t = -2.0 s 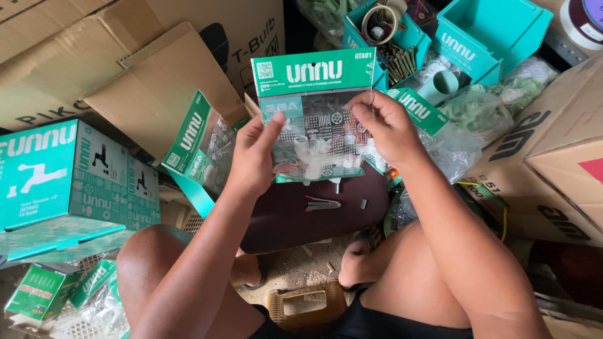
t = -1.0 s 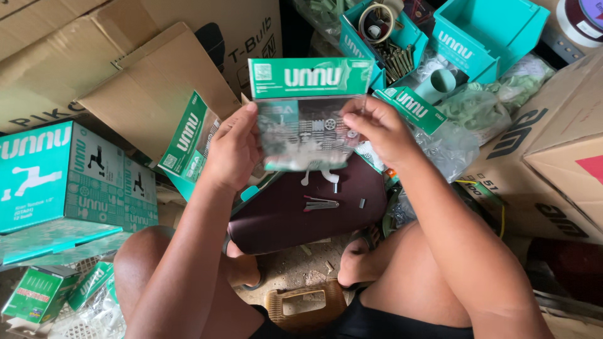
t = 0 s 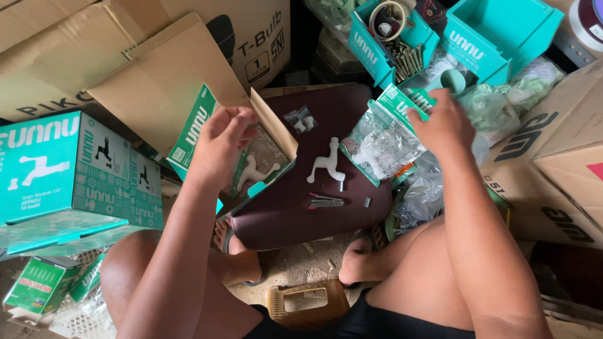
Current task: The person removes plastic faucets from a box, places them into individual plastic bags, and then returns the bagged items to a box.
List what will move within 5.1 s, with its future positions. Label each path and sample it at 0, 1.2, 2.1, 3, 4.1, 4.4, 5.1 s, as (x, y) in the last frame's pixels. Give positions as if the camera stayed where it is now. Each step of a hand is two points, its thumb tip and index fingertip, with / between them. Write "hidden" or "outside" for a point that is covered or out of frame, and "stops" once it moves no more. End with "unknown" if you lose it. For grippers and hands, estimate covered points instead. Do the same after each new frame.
green-topped UNNU plastic bag: (196, 137) (228, 103) (286, 88) (237, 67) (166, 71) (148, 68) (249, 110)
small clear packet of fittings: (301, 121) (301, 121) (301, 121) (301, 121) (301, 121) (282, 118) hidden
left hand: (245, 113)/(252, 114) (216, 121)/(214, 134) (229, 107)/(232, 116) (204, 91)/(208, 81) (141, 88)/(151, 89) (125, 76)/(134, 69) (231, 108)/(235, 113)
right hand: (411, 111)/(432, 96) (344, 128)/(345, 109) (352, 100)/(353, 111) (313, 140)/(304, 127) (306, 137)/(305, 125) (273, 121)/(273, 108) (341, 84)/(334, 77)

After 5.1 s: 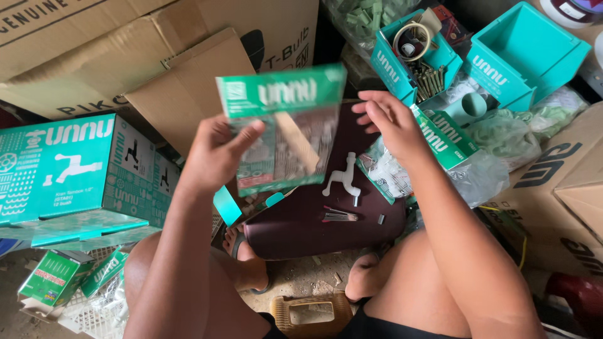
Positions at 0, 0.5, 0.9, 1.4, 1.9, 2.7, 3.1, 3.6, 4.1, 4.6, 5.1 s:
green-topped UNNU plastic bag: (283, 127) (318, 158) (328, 151) (335, 144) (335, 127) (342, 187) (339, 191) (341, 177) (331, 137) (342, 143) (359, 163)
left hand: (265, 124)/(267, 128) (296, 128)/(284, 154) (311, 131)/(309, 148) (316, 137)/(305, 153) (299, 128)/(272, 100) (323, 177)/(342, 172) (334, 160)/(356, 155) (328, 153)/(329, 166) (306, 120)/(306, 137) (310, 135)/(288, 111) (329, 176)/(345, 152)
right hand: (367, 104)/(361, 96) (355, 129)/(353, 133) (364, 120)/(363, 125) (382, 112)/(397, 96) (365, 123)/(363, 119) (339, 152)/(338, 140) (334, 165)/(340, 129) (343, 154)/(344, 122) (368, 131)/(363, 126) (380, 119)/(378, 124) (339, 164)/(346, 127)

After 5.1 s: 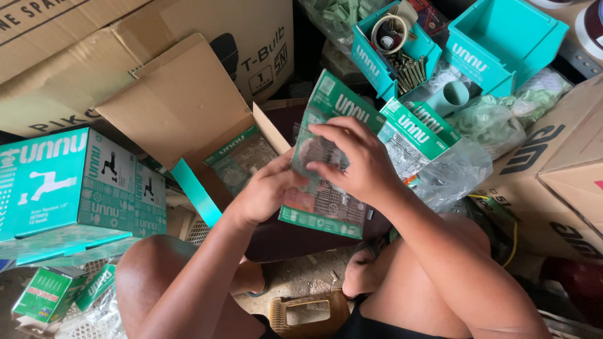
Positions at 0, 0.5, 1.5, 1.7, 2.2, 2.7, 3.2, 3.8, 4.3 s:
green-topped UNNU plastic bag: (332, 160) (326, 170) (321, 182) (312, 181) (309, 167) (301, 171) (293, 149) (297, 152) (303, 191)
left hand: (304, 174)/(319, 150) (288, 180)/(307, 163) (292, 167)/(293, 167) (290, 166)/(288, 152) (315, 159)/(277, 144) (303, 170)/(278, 135) (306, 157)/(251, 130) (300, 153)/(257, 128) (300, 176)/(266, 96)
right hand: (309, 162)/(312, 125) (315, 153)/(308, 140) (343, 121)/(338, 122) (334, 133)/(326, 132) (310, 150)/(316, 142) (335, 142)/(338, 144) (303, 163)/(317, 150) (335, 132)/(340, 128) (325, 156)/(324, 138)

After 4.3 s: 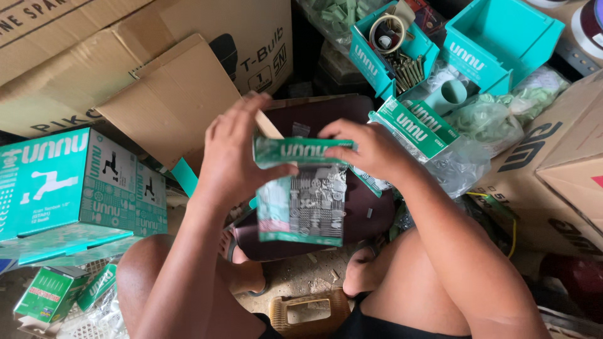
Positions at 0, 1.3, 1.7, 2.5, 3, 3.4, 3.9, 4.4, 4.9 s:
green-topped UNNU plastic bag: (301, 188) (250, 117) (282, 155) (285, 177) (300, 177) (308, 186) (303, 183) (273, 161) (269, 182)
white plastic faucet: hidden (328, 161) (328, 171) (318, 207) (316, 187) (312, 184) (300, 200) (276, 176) (272, 193)
left hand: (298, 173)/(264, 94) (206, 111)/(205, 140) (265, 138)/(254, 169) (272, 141)/(278, 155) (285, 155)/(280, 155) (297, 164)/(293, 166) (292, 163)/(293, 165) (255, 146)/(244, 160) (263, 166)/(255, 173)
right hand: (324, 153)/(322, 135) (331, 174)/(329, 153) (313, 168)/(310, 150) (304, 186)/(279, 185) (304, 203)/(309, 176) (308, 203)/(321, 184) (320, 189)/(317, 191) (331, 132)/(321, 130) (309, 162)/(298, 151)

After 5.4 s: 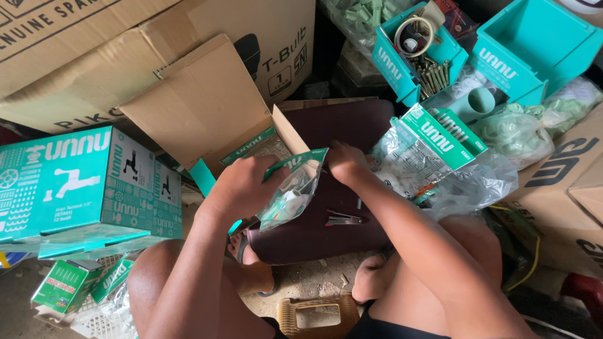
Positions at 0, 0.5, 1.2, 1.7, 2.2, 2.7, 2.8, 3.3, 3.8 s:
green-topped UNNU plastic bag: (292, 186) (296, 184) (299, 182) (323, 152) (329, 145) (300, 148) (286, 151) (191, 128) (206, 130)
white plastic faucet: (293, 200) (297, 199) (304, 190) (325, 186) (328, 188) (301, 183) (288, 183) (204, 160) (214, 159)
small clear packet of fittings: (321, 162) (320, 187) hidden hidden hidden hidden hidden hidden hidden
left hand: (285, 170)/(277, 179) (289, 165)/(280, 175) (296, 171)/(286, 181) (271, 167)/(279, 128) (271, 132)/(303, 118) (254, 144)/(270, 146) (238, 149)/(255, 148) (142, 137)/(157, 134) (154, 134)/(170, 135)
right hand: (333, 155)/(328, 156) (330, 186)/(330, 185) (344, 194)/(335, 137) (361, 145)/(347, 143) (376, 136)/(364, 126) (337, 138)/(334, 130) (326, 138)/(325, 130) (267, 195)/(264, 176) (269, 169)/(274, 171)

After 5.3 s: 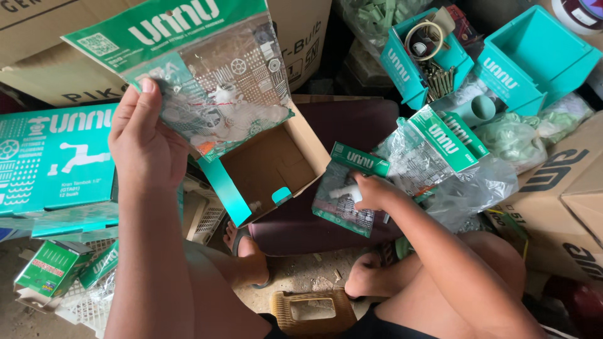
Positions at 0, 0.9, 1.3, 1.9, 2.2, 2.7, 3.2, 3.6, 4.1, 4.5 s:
green-topped UNNU plastic bag with faucet: (426, 153) (426, 153) (426, 153) (426, 153) (426, 153) (426, 153) (426, 153) (420, 153) (402, 127) (292, 159)
green-topped UNNU plastic bag: (198, 75) (220, 91) (245, 100) (296, 147) (276, 148) (285, 165) (282, 173) (289, 175) (289, 175) hidden
white plastic faucet: (231, 113) (231, 131) (246, 139) (280, 169) (278, 170) (276, 170) (272, 177) (270, 181) (270, 181) hidden
open cardboard box with teal flap: (259, 158) (259, 158) (259, 158) (259, 158) (259, 158) (265, 145) (277, 142) stops
left hand: (151, 86)/(162, 88) (174, 93)/(188, 92) (203, 89)/(220, 99) (272, 134)/(268, 144) (251, 161)/(193, 137) (236, 172)/(219, 139) (248, 173)/(230, 142) (246, 174)/(221, 140) (235, 179)/(216, 148) (236, 176)/(219, 147)
right hand: (356, 208)/(355, 177) (250, 191)/(252, 197) (321, 184)/(320, 179) (313, 166)/(323, 148) (287, 154)/(295, 150) (312, 164)/(321, 153) (295, 179)/(292, 173) (422, 136)/(443, 118) (412, 144)/(435, 147) (306, 155)/(306, 153)

